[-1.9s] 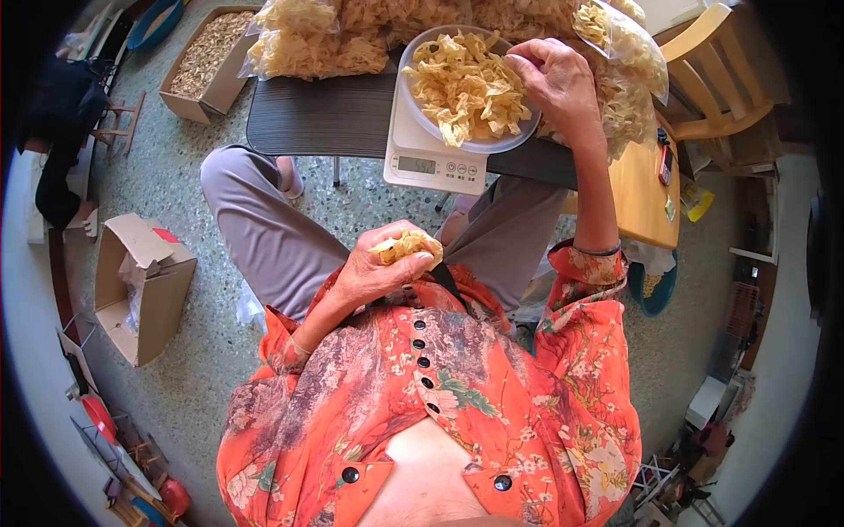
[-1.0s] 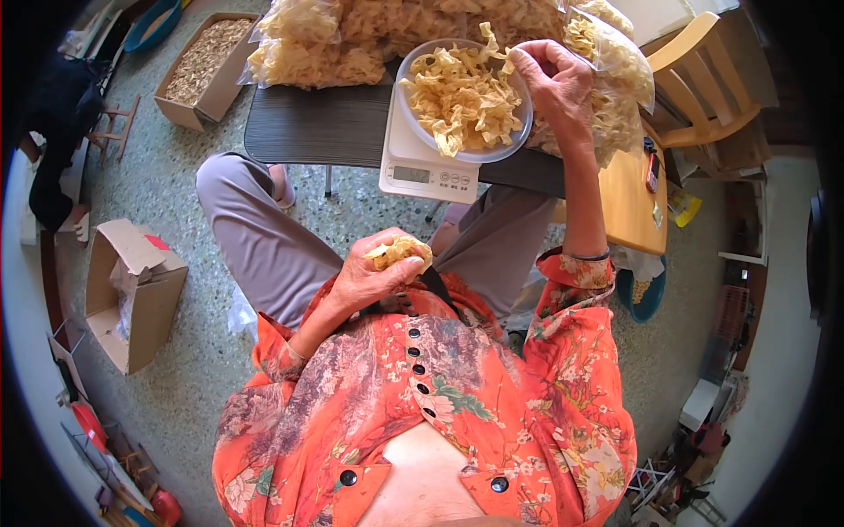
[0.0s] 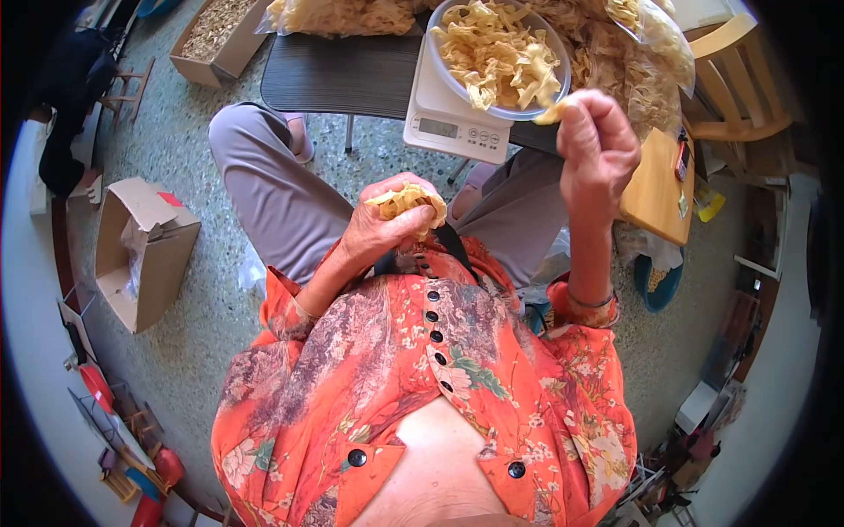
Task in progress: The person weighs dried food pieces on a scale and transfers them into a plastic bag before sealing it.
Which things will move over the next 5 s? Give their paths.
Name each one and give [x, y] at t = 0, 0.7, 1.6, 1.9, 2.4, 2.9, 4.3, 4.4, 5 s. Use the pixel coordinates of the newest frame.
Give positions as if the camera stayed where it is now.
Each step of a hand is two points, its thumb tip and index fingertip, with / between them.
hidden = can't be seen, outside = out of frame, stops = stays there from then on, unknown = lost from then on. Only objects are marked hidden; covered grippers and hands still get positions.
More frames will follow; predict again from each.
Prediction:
thin dried yellow food strip: [550, 113] [435, 190] hidden hidden hidden hidden hidden hidden hidden
right hand: [566, 106]/[562, 103] [457, 207]/[466, 204] [444, 212]/[453, 211] [443, 213]/[453, 210] [517, 152]/[528, 151] [563, 82]/[569, 80] [518, 53]/[526, 48] [520, 52]/[530, 46] [564, 35]/[567, 33]

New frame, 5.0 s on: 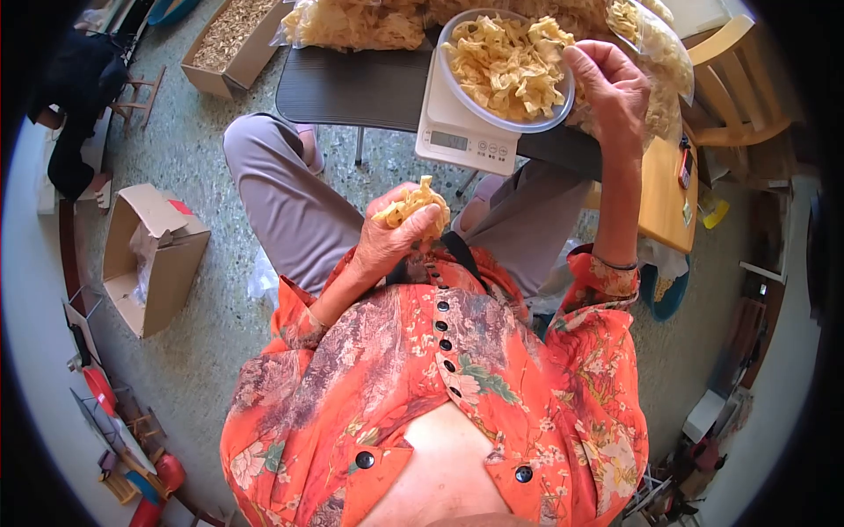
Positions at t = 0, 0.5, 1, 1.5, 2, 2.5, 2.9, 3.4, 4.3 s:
curly dried yellow food piece: [550, 36] [553, 34] [555, 39] [546, 66] [454, 180] hidden hidden hidden hidden
left hand: [432, 208]/[434, 205] [431, 212]/[436, 205] [425, 208]/[429, 205] [420, 197]/[425, 191] [440, 212]/[439, 180] [437, 199]/[440, 185] [429, 208]/[434, 195] stops
right hand: [567, 50]/[570, 47] [576, 56]/[577, 52] [572, 63]/[574, 57] [565, 86]/[569, 80] [473, 201]/[484, 195] [478, 193]/[484, 181] [557, 67]/[560, 58] [531, 58]/[515, 48] [556, 68]/[554, 61]

